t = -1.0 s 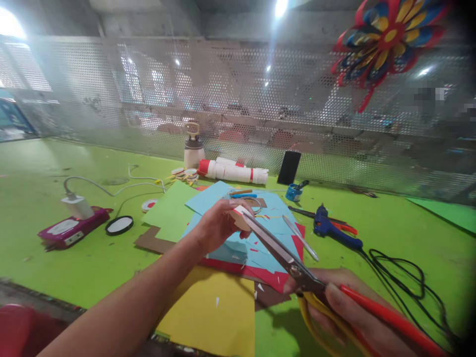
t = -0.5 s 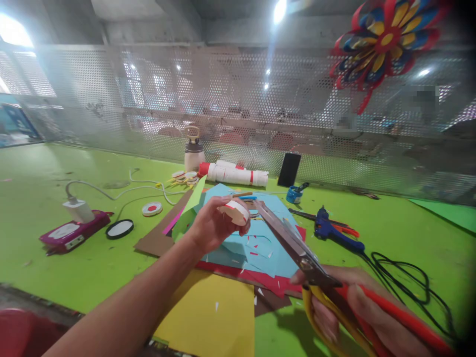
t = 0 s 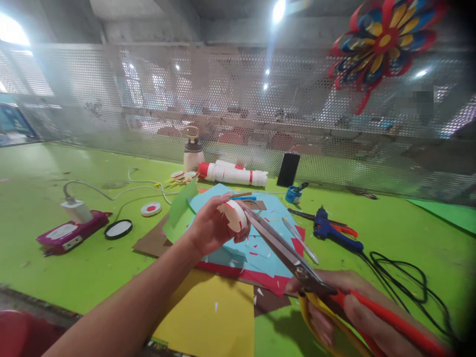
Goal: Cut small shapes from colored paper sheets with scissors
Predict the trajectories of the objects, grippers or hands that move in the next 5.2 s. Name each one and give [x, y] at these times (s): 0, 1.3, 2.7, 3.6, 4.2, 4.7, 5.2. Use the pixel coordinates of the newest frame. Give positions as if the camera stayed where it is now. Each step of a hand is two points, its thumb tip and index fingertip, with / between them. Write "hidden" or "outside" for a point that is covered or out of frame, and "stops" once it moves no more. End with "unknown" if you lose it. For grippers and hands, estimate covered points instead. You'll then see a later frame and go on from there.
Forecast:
large scissors with red and yellow handles: hidden [309, 271] [302, 264] [295, 259] [295, 257] [300, 261] [304, 263]
small white paper and cardboard disc: [234, 215] [241, 211] [243, 201] [246, 206] [248, 207] [251, 206] [252, 208]
left hand: [230, 194]/[249, 215] [233, 203]/[256, 209] [255, 213]/[247, 192] [251, 217]/[249, 194] [250, 218]/[252, 192] [258, 219]/[254, 193] [259, 221]/[253, 192]

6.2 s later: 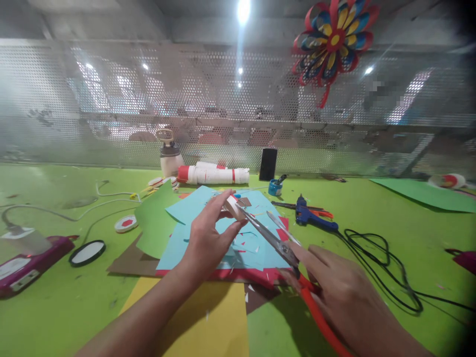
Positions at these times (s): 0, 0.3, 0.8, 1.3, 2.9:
large scissors with red and yellow handles: [288, 254] [288, 254] [288, 254] [289, 255] [306, 256]
left hand: [241, 219]/[233, 191] [240, 219]/[232, 190] [242, 221]/[233, 192] [243, 220]/[234, 192] [223, 207]/[241, 199]
right hand: [293, 270]/[286, 245] [295, 270]/[285, 245] [298, 269]/[286, 246] [300, 271]/[287, 248] [320, 275]/[299, 257]

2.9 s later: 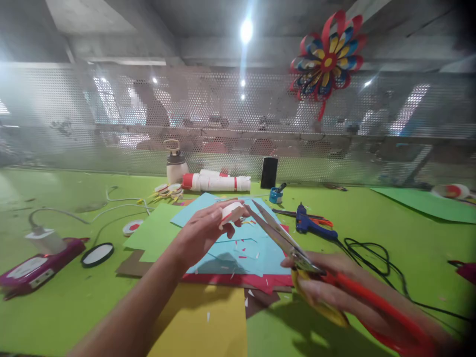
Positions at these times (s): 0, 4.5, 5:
large scissors with red and yellow handles: [301, 260] [290, 284] [289, 283]
small white paper and cardboard disc: [234, 212] [223, 237] [223, 237]
left hand: [225, 212]/[242, 205] [221, 216]/[238, 243] [221, 216]/[237, 241]
right hand: [314, 277]/[295, 261] [314, 289]/[287, 306] unknown

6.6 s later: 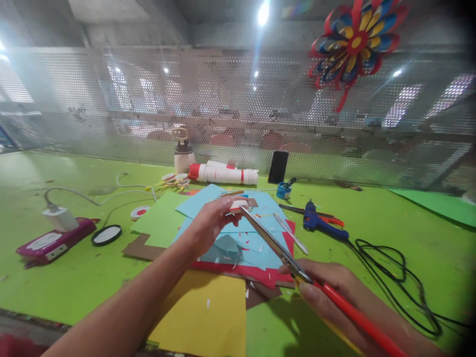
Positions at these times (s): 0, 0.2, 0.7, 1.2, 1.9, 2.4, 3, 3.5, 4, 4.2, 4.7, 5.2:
large scissors with red and yellow handles: [298, 272] [300, 270] [303, 263] [298, 265] [293, 247] [287, 247] [287, 243] [285, 249] [285, 250] [286, 249] [291, 264] [292, 264]
small white paper and cardboard disc: [237, 207] [238, 207] [239, 201] [240, 201] [235, 199] [236, 201] [227, 203] [229, 202] [229, 199] [229, 199] [230, 202] [234, 201]
left hand: [234, 200]/[249, 204] [231, 198]/[251, 204] [232, 205]/[246, 195] [245, 213]/[242, 186] [244, 206]/[234, 188] [233, 197]/[233, 181] [224, 195]/[241, 197] [223, 194]/[241, 196] [223, 194]/[237, 184] [222, 190]/[235, 182] [225, 199]/[238, 192] [232, 205]/[244, 191]

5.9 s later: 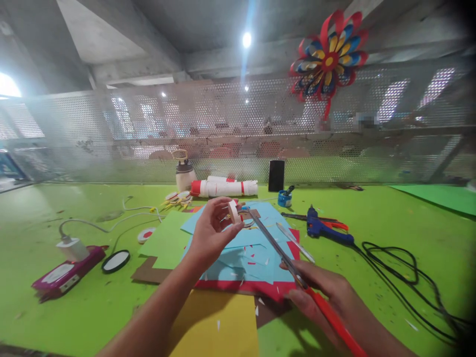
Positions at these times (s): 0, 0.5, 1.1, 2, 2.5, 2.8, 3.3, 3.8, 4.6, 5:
large scissors with red and yellow handles: [296, 275] [296, 268] [288, 269] [295, 270] [295, 271] [297, 272] stops
small white paper and cardboard disc: [234, 212] [236, 214] [235, 216] [240, 218] stops
left hand: [245, 226]/[232, 203] [245, 227]/[236, 200] [244, 230]/[238, 200] [247, 232]/[244, 206] [244, 229]/[242, 203] [245, 231]/[243, 203] [246, 231]/[242, 203] [247, 232]/[243, 202] [247, 234]/[239, 203] [247, 234]/[238, 203]
right hand: [287, 288]/[277, 276] [286, 282]/[283, 272] [282, 288]/[285, 264] [300, 286]/[290, 262] [305, 287]/[292, 269] [308, 289]/[292, 268] [314, 286]/[295, 265] [319, 283]/[296, 262] [312, 284]/[294, 262] [307, 288]/[293, 264]

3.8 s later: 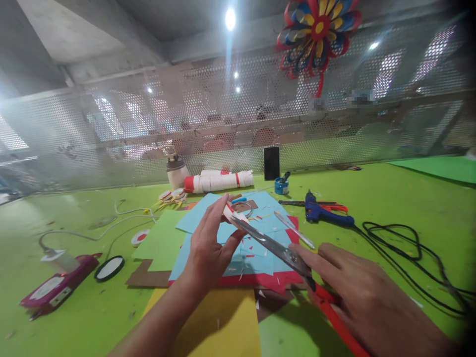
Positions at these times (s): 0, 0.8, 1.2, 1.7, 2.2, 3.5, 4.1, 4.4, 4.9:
large scissors with red and yellow handles: [297, 264] [297, 265] [298, 265] [305, 252] hidden [301, 259] stops
right hand: [319, 274]/[294, 253] [312, 276]/[292, 254] [306, 282]/[291, 256] [316, 267]/[298, 243] unknown

